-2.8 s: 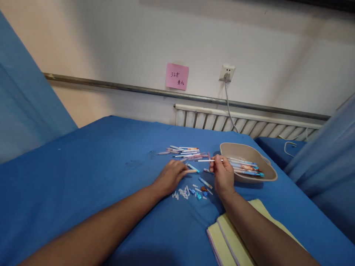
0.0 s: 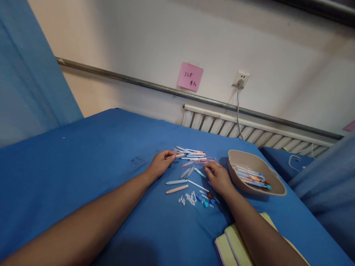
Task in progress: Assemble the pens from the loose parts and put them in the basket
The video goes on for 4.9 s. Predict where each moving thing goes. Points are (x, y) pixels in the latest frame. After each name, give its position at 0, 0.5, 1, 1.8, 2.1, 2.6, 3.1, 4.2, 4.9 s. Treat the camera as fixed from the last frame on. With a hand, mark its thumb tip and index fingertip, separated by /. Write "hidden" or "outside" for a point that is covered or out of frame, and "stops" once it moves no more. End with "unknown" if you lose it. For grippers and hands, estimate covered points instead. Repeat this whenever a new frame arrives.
pale pink pen barrel: (179, 156) (176, 153) (172, 151) (177, 156) (179, 157) stops
left hand: (177, 157)/(176, 158) (175, 153)/(175, 155) (174, 153)/(175, 151) (181, 158)/(184, 160) (183, 161)/(186, 163) (185, 162)/(187, 161) (185, 162)/(188, 162) (185, 162)/(186, 165) (184, 161)/(186, 162)
right hand: (207, 168)/(203, 167) (198, 186)/(198, 184) (200, 186)/(199, 183) (205, 160)/(203, 162) (207, 159)/(206, 161) (203, 159)/(202, 160) (204, 158)/(202, 159) (202, 159)/(200, 160) (198, 161)/(197, 162)

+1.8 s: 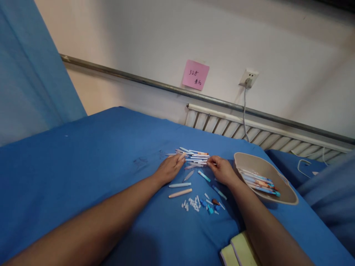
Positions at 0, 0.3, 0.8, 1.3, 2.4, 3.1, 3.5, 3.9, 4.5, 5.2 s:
short white pen tube: hidden hidden hidden hidden hidden hidden hidden (197, 163) (196, 164) (208, 166)
left hand: (185, 160)/(188, 161) (187, 163)/(190, 165) (189, 164)/(191, 163) (189, 165)/(192, 164) (190, 164)/(190, 167) (189, 163)/(190, 163) (188, 161)/(188, 165) (188, 161)/(190, 164) (186, 157)/(189, 158) (191, 166)/(193, 162)
right hand: (209, 163)/(208, 164) (212, 161)/(211, 163) (208, 161)/(206, 162) (209, 160)/(207, 161) (206, 161)/(204, 162) (203, 163)/(201, 164) (203, 162)/(201, 164) (200, 164)/(198, 165) (201, 164)/(199, 164) (214, 171)/(211, 172)

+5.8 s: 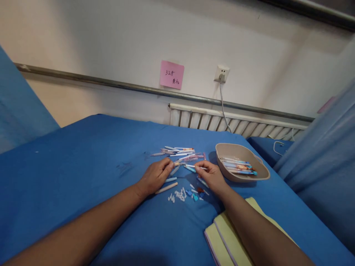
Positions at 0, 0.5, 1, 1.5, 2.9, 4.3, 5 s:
pale pink pen barrel: (175, 164) (175, 166) (184, 177) (189, 181) (171, 168) (183, 173) (183, 176)
short white pen tube: (191, 166) (191, 167) (190, 176) (196, 177) (176, 151) (191, 168) hidden
light blue upper pen barrel: (202, 182) (202, 182) hidden hidden hidden (199, 163) (195, 174)
left hand: (175, 164)/(174, 171) (176, 168)/(174, 171) (186, 178)/(183, 184) (191, 183)/(189, 190) (174, 162)/(177, 163) (186, 175)/(184, 178) (184, 175)/(182, 183)
right hand: (195, 168)/(195, 170) (196, 169)/(194, 170) (193, 172)/(187, 167) (212, 162)/(188, 161) (201, 179)/(200, 178) (206, 159)/(207, 159) (192, 176)/(191, 174)

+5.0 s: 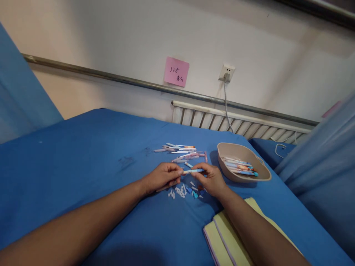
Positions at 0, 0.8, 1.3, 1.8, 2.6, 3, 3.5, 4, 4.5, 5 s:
pale pink pen barrel: (184, 172) (181, 172) (176, 170) (176, 169) (171, 174) (166, 168) (171, 176) (176, 187) (169, 168) (173, 178)
light blue upper pen barrel: (196, 171) (194, 172) (190, 171) (191, 170) (182, 169) (173, 159) (179, 168) (185, 184) (174, 160) (180, 172)
left hand: (185, 172)/(182, 180) (183, 165)/(182, 175) (185, 172)/(181, 170) (184, 172)/(183, 169) (173, 178)/(171, 177) (169, 169)/(170, 171) (175, 182)/(176, 186) (182, 191)/(183, 196) (174, 170)/(177, 171) (179, 181)/(180, 184)
right hand: (193, 173)/(192, 171) (192, 174)/(187, 172) (193, 173)/(189, 171) (194, 173)/(190, 170) (202, 162)/(199, 166) (197, 183)/(198, 182) (206, 187)/(203, 185) (207, 188)/(204, 187) (201, 179)/(196, 177) (197, 170)/(199, 170)

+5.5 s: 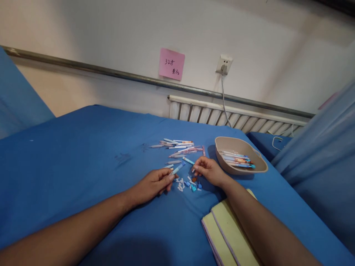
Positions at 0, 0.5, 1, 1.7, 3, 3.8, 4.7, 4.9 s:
brown pen topper: (194, 179) (194, 179) (194, 179) (194, 179) (194, 179) (193, 181) (193, 165) (192, 165)
right hand: (193, 167)/(196, 169) (194, 170)/(198, 171) (196, 172)/(198, 173) (194, 173)/(195, 172) (191, 169)/(190, 169) (195, 182)/(194, 178) (195, 163)/(195, 161) (194, 166)/(194, 163)

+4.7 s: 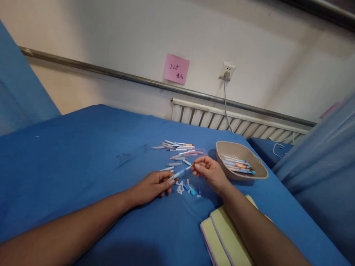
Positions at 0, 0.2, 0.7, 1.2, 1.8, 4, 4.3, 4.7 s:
left hand: (178, 182)/(175, 187) (178, 182)/(177, 186) (177, 182)/(177, 187) (177, 183)/(176, 190) (179, 181)/(177, 189) (240, 156)/(238, 154) (217, 149)/(215, 149) (158, 155)/(158, 154)
right hand: (196, 166)/(196, 164) (195, 168)/(195, 166) (195, 168)/(194, 166) (191, 173)/(193, 169) (185, 179)/(185, 168) unknown

